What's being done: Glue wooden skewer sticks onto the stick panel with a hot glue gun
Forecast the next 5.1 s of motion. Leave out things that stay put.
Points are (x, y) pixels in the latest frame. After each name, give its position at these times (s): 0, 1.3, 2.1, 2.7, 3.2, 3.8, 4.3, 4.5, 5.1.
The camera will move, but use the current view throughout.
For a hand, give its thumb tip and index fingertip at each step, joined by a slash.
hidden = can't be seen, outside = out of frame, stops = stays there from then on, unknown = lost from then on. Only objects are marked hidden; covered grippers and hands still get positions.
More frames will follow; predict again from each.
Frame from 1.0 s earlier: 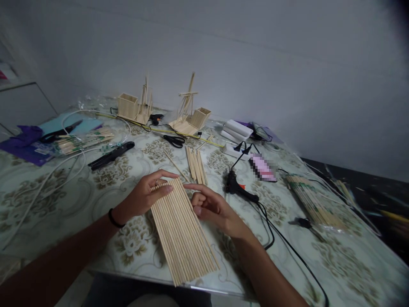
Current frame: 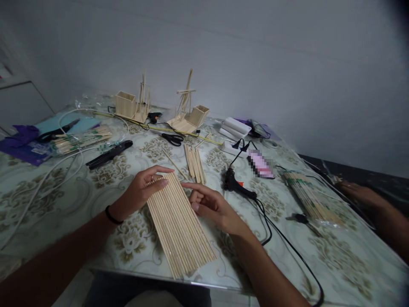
flat wooden stick panel: (178, 223) (171, 177) (171, 179) (172, 177) (171, 181) stops
left hand: (170, 181)/(173, 174) (147, 155)/(143, 149) (147, 155)/(143, 150) (147, 156)/(143, 152) stops
right hand: (190, 204)/(180, 187) (208, 183)/(206, 176) (206, 183)/(205, 177) (205, 180)/(204, 172) (208, 179)/(203, 174) (211, 176)/(205, 176) (208, 180)/(203, 178) (208, 181)/(204, 180) (207, 182)/(202, 182)

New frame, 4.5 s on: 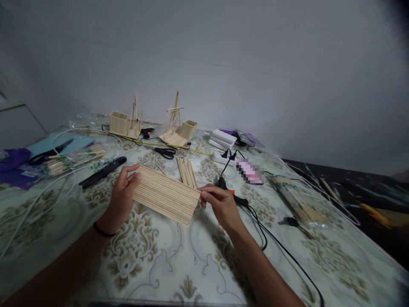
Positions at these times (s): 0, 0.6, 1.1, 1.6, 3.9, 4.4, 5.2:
flat wooden stick panel: (166, 194) (165, 196) (166, 212) (172, 211) (153, 182) (155, 184) (165, 204)
left hand: (142, 173)/(139, 168) (141, 173)/(139, 170) (157, 183)/(155, 178) (156, 183)/(154, 178) (134, 166)/(130, 163) (138, 168)/(134, 164) (151, 178)/(149, 174)
right hand: (200, 193)/(196, 192) (199, 194)/(195, 195) (229, 187)/(229, 186) (199, 197)/(195, 203) unknown

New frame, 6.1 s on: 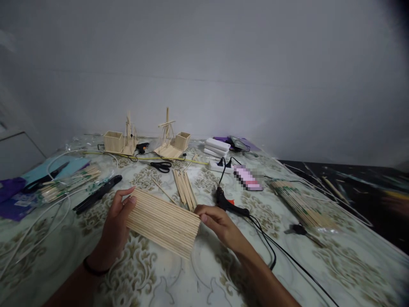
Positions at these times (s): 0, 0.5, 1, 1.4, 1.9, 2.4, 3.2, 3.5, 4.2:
flat wooden stick panel: (163, 223) (166, 216) (167, 216) (164, 219) (161, 219) (161, 215) (163, 218) (168, 225) (177, 221)
left hand: (139, 197)/(134, 191) (142, 198)/(135, 191) (140, 194)/(138, 196) (140, 194)/(139, 200) (138, 194)/(137, 199) (137, 194)/(137, 200) (138, 194)/(138, 200) (141, 198)/(142, 204) (150, 202)/(148, 207)
right hand: (200, 215)/(197, 229) (203, 204)/(200, 218) (201, 202)/(200, 216) (197, 206)/(203, 219) (206, 200)/(204, 213) (200, 204)/(207, 217) (197, 214)/(197, 218) (200, 223)/(200, 220) (209, 207)/(210, 209)

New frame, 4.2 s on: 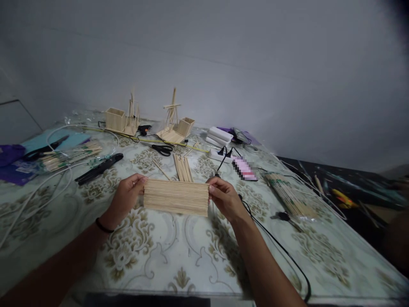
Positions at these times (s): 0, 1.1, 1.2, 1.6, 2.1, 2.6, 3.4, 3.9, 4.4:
flat wooden stick panel: (176, 197) (184, 193) (184, 193) (168, 192) (172, 196) (160, 175) (167, 182) (168, 179) (171, 183)
black hot glue gun: (217, 177) (217, 177) (217, 177) (217, 177) (217, 177) (217, 177) (225, 175) (182, 201) (175, 208)
left hand: (151, 179)/(148, 184) (155, 187)/(154, 203) (156, 187)/(154, 203) (144, 172)/(139, 185) (164, 205)/(165, 205) (157, 184)/(158, 183) (159, 192)/(167, 187) (153, 201)/(166, 177) (151, 208)/(169, 181)
right hand: (208, 186)/(208, 189) (203, 183)/(209, 165) (203, 182)/(209, 165) (189, 194)/(200, 181) (202, 185)/(203, 178) (227, 190)/(222, 185) (221, 179)/(223, 180) (187, 214)/(189, 213) (178, 220)/(183, 224)

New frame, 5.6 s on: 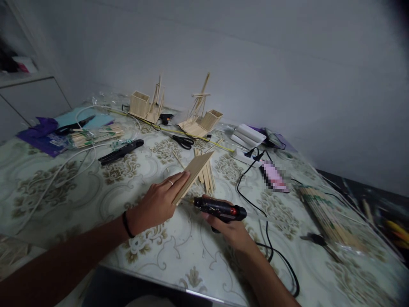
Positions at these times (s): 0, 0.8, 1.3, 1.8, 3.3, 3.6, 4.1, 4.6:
black hot glue gun: (220, 209) (222, 206) (224, 205) (226, 203) (232, 198) (232, 197) (234, 196) (236, 195)
right hand: (202, 215)/(202, 200) (202, 210)/(201, 203) (203, 207)/(202, 207) (206, 202)/(206, 209) (210, 197)/(215, 206) (211, 197)/(214, 207) (212, 195)/(214, 202) (213, 192)/(211, 194)

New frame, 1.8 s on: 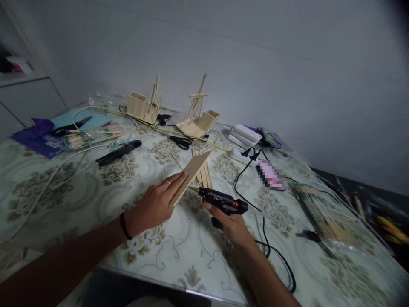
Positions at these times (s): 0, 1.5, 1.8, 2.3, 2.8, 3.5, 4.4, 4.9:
black hot glue gun: (223, 202) (228, 197) (228, 197) (229, 196) (231, 194) (233, 193) (236, 192) (238, 192)
right hand: (203, 202)/(204, 208) (207, 196)/(212, 205) (209, 197)/(212, 206) (209, 195)/(211, 201) (211, 191)/(209, 193) (214, 191)/(215, 199) (217, 189)/(214, 192) (218, 189)/(216, 191)

